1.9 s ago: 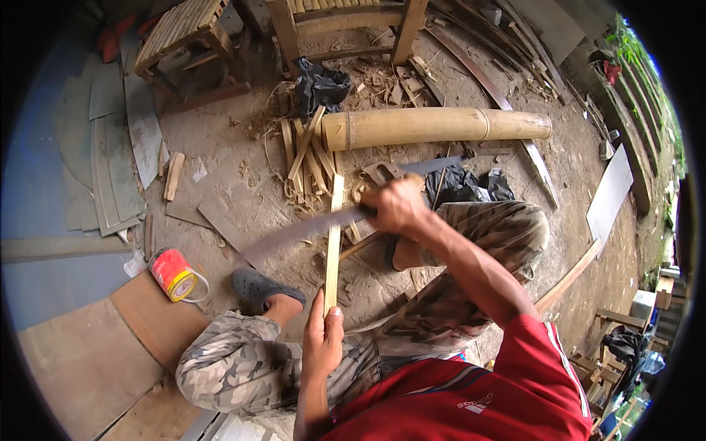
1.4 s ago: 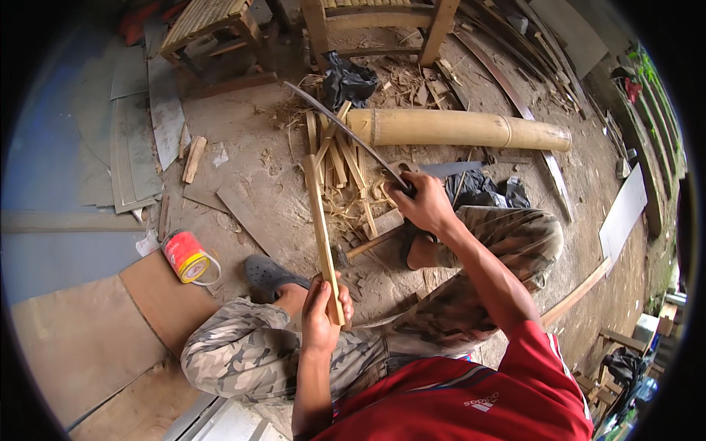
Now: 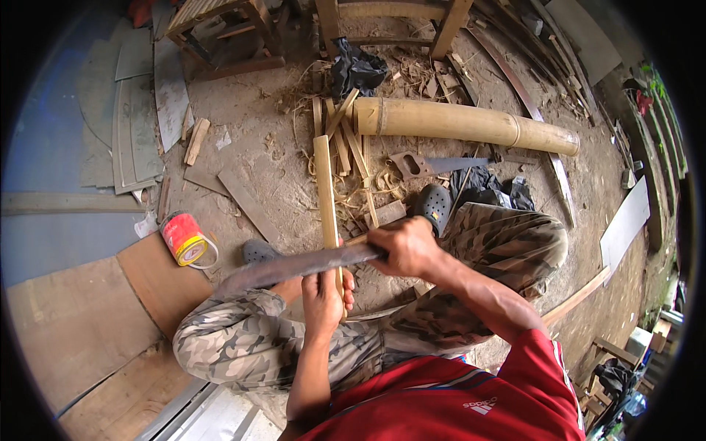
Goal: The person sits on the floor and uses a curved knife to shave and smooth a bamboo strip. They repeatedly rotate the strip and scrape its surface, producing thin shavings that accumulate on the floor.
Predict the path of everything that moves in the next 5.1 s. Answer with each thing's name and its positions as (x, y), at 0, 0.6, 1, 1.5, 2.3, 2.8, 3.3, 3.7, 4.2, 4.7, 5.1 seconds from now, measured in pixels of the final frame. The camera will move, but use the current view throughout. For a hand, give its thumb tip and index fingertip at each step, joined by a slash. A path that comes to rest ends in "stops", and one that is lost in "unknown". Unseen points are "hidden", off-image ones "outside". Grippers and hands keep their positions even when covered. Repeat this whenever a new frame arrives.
curved machete knife: (309, 262) (320, 237) (331, 176) (386, 119) (395, 143) (396, 130) (318, 229) (333, 207) (364, 146) (370, 147) (386, 143)
flat bamboo strip: (329, 224) (340, 236) (341, 233) (326, 233) (308, 259) (351, 234) (340, 241) (344, 242) (334, 210) (349, 199) (358, 195)
left hand: (327, 258)/(343, 258) (334, 279)/(339, 264) (331, 274)/(343, 260) (318, 274)/(335, 268) (279, 254)/(331, 234) (333, 255)/(354, 259) (328, 258)/(345, 246) (332, 267)/(343, 246) (333, 230)/(344, 227) (342, 218)/(355, 218) (221, 226)/(236, 215)
right hand: (376, 253)/(381, 244) (378, 229)/(388, 224) (389, 192)/(395, 187) (417, 168)/(420, 165) (381, 203)/(385, 212) (397, 186)/(403, 190) (374, 236)/(381, 230) (391, 201)/(398, 195) (373, 216)/(382, 226) (373, 246)/(380, 243) (390, 247)/(390, 235)

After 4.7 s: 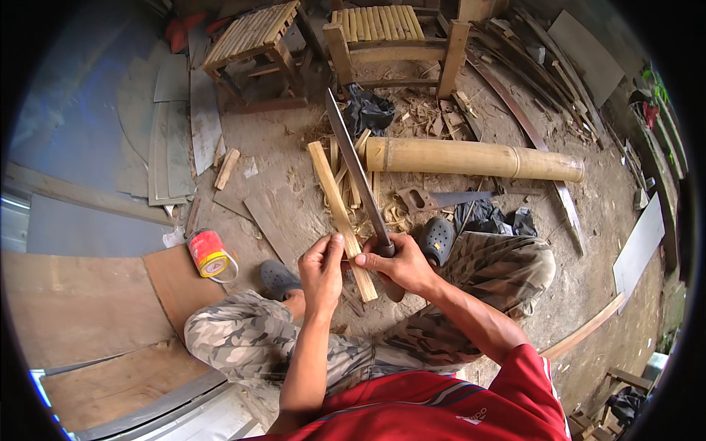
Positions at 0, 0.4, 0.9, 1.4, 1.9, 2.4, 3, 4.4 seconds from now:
curved machete knife: (360, 179) (370, 175) (382, 160) (455, 124) (505, 110) (499, 111) (497, 109) (487, 105)
flat bamboo strip: (342, 220) (349, 217) (361, 192) (368, 103) (424, 24) (420, 17) (421, 17) (421, 23)
left hand: (336, 235)/(348, 237) (240, 232)/(253, 226) (368, 243)/(375, 230) (366, 139)/(373, 146) (422, 44)/(423, 41) (431, 33)/(427, 32) (430, 44)/(427, 30) (416, 59)/(421, 39)
right hand: (358, 258)/(367, 258) (371, 259)/(373, 251) (371, 236)/(375, 232) (456, 174)/(459, 184) (498, 148)/(500, 161) (495, 146)/(498, 159) (494, 145)/(496, 158) (489, 143)/(494, 157)

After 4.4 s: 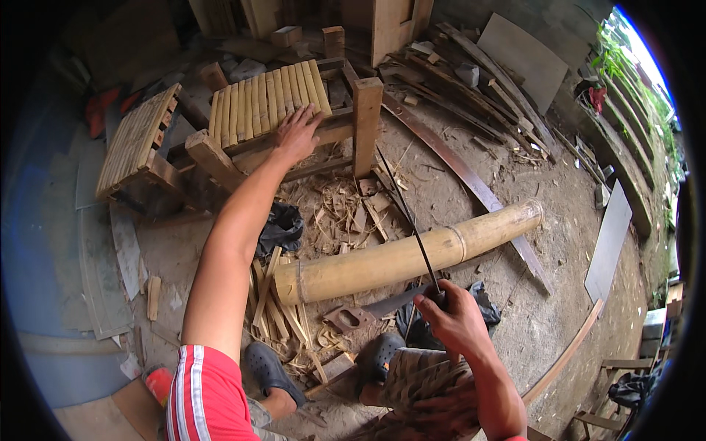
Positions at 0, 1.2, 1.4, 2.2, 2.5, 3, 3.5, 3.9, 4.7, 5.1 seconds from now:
curved machete knife: (414, 228) (313, 324) (265, 353) (252, 363) (220, 365) (259, 375) (244, 360) (244, 362) (236, 362) (232, 363)
flat bamboo strip: (266, 284) (261, 293) (233, 324) (235, 392) (238, 386) (242, 388) (245, 384) stops
left hand: (315, 141)/(319, 111) (256, 317)/(248, 315) (225, 331)/(222, 331) (226, 390)/(229, 390) (229, 384)/(237, 384) (221, 385)/(239, 379) (227, 383)/(240, 381) (230, 381)/(244, 381) (239, 375)/(245, 378) (240, 378)/(244, 382)
right hand: (418, 300)/(428, 304) (362, 371)/(382, 358) (325, 391)/(342, 373) (286, 386)/(301, 370) (255, 395)/(274, 384) (274, 404)/(292, 399) (262, 396)/(275, 398) (266, 398)/(277, 397) (265, 399)/(275, 395) (260, 397)/(272, 396)

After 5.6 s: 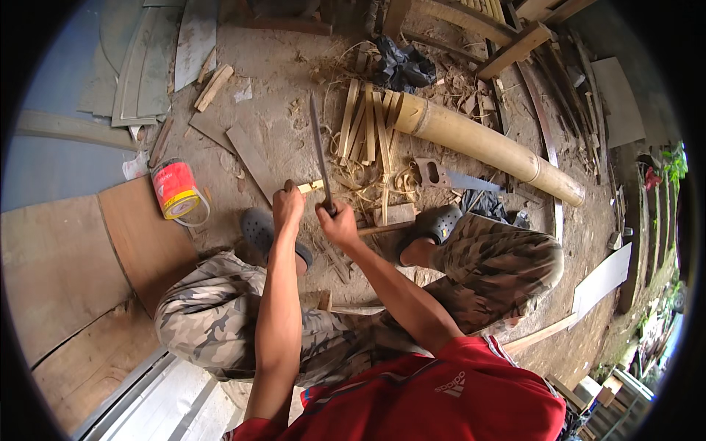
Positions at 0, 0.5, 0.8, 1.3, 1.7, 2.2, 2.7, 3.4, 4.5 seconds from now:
curved machete knife: (321, 158) (313, 182) (305, 165) (318, 181) (322, 157) (317, 185) (311, 181) (311, 181) (312, 161)
left hand: (293, 185)/(294, 195) (291, 176)/(298, 192) (290, 171)/(297, 186) (310, 163)/(307, 175) (294, 170)/(299, 185) (291, 175)/(297, 187) (289, 180)/(295, 191) (296, 188)/(293, 196) (293, 165)/(302, 181)
right hand: (317, 212)/(324, 220) (323, 221)/(329, 225) (317, 215)/(326, 223) (324, 214)/(337, 228) (320, 203)/(328, 214) (320, 214)/(329, 219) (322, 218)/(331, 222) (321, 217)/(330, 226) (323, 207)/(331, 212)

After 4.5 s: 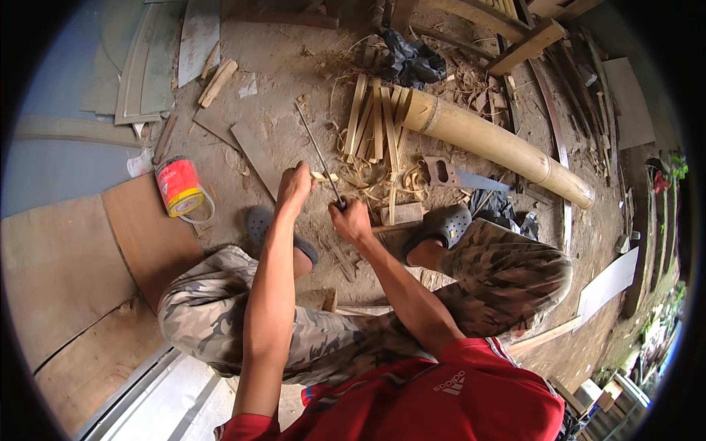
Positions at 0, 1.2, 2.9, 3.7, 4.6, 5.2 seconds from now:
curved machete knife: (321, 158) (339, 183) (316, 182) (302, 179) (290, 187) (295, 196)
flat bamboo strip: (316, 175) (339, 199) (310, 184) (300, 188) (297, 191) (298, 194)
left hand: (301, 161)/(310, 177) (328, 150)/(322, 170) (299, 164)/(296, 179) (288, 173)/(295, 186) (278, 181)/(290, 187) (282, 182)/(291, 189)
right hand: (331, 205)/(339, 210) (341, 209)/(349, 216) (326, 221)/(333, 227) (319, 224)/(326, 227) (321, 224)/(327, 225) (330, 232)/(335, 233)

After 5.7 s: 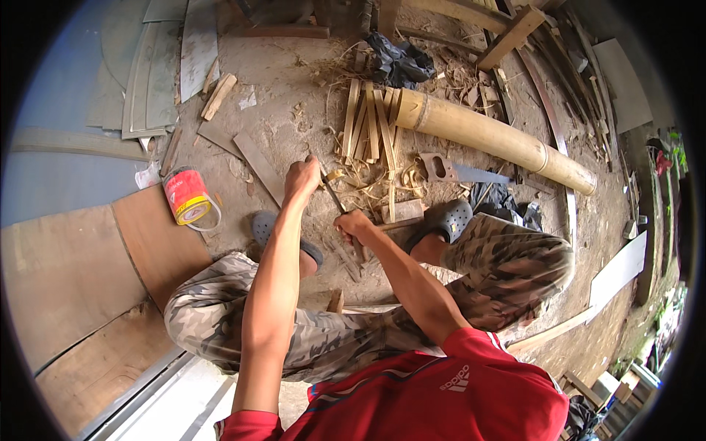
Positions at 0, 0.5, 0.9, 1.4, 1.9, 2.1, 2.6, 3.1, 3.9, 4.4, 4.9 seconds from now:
curved machete knife: (330, 190) (326, 188) (324, 189) (302, 192) (289, 194) (324, 196) (327, 196) (337, 205) (318, 209) (335, 215) (335, 201)
flat bamboo strip: (320, 183) (319, 187) (306, 188) (306, 196) (296, 197) (297, 197) (300, 193) stops
left hand: (308, 157)/(309, 174) (305, 165)/(307, 176) (290, 175)/(302, 187) (291, 187)/(298, 193) (276, 189)/(289, 194) stops
right hand: (336, 223)/(343, 232) (339, 223)/(348, 230) (345, 224)/(351, 226) (329, 228)/(336, 234) (327, 231)/(331, 233) (345, 232)/(348, 236) (346, 231)/(349, 236) (345, 234)/(353, 239) (336, 242)/(344, 244) (338, 239)/(346, 243) (345, 241)/(351, 243)

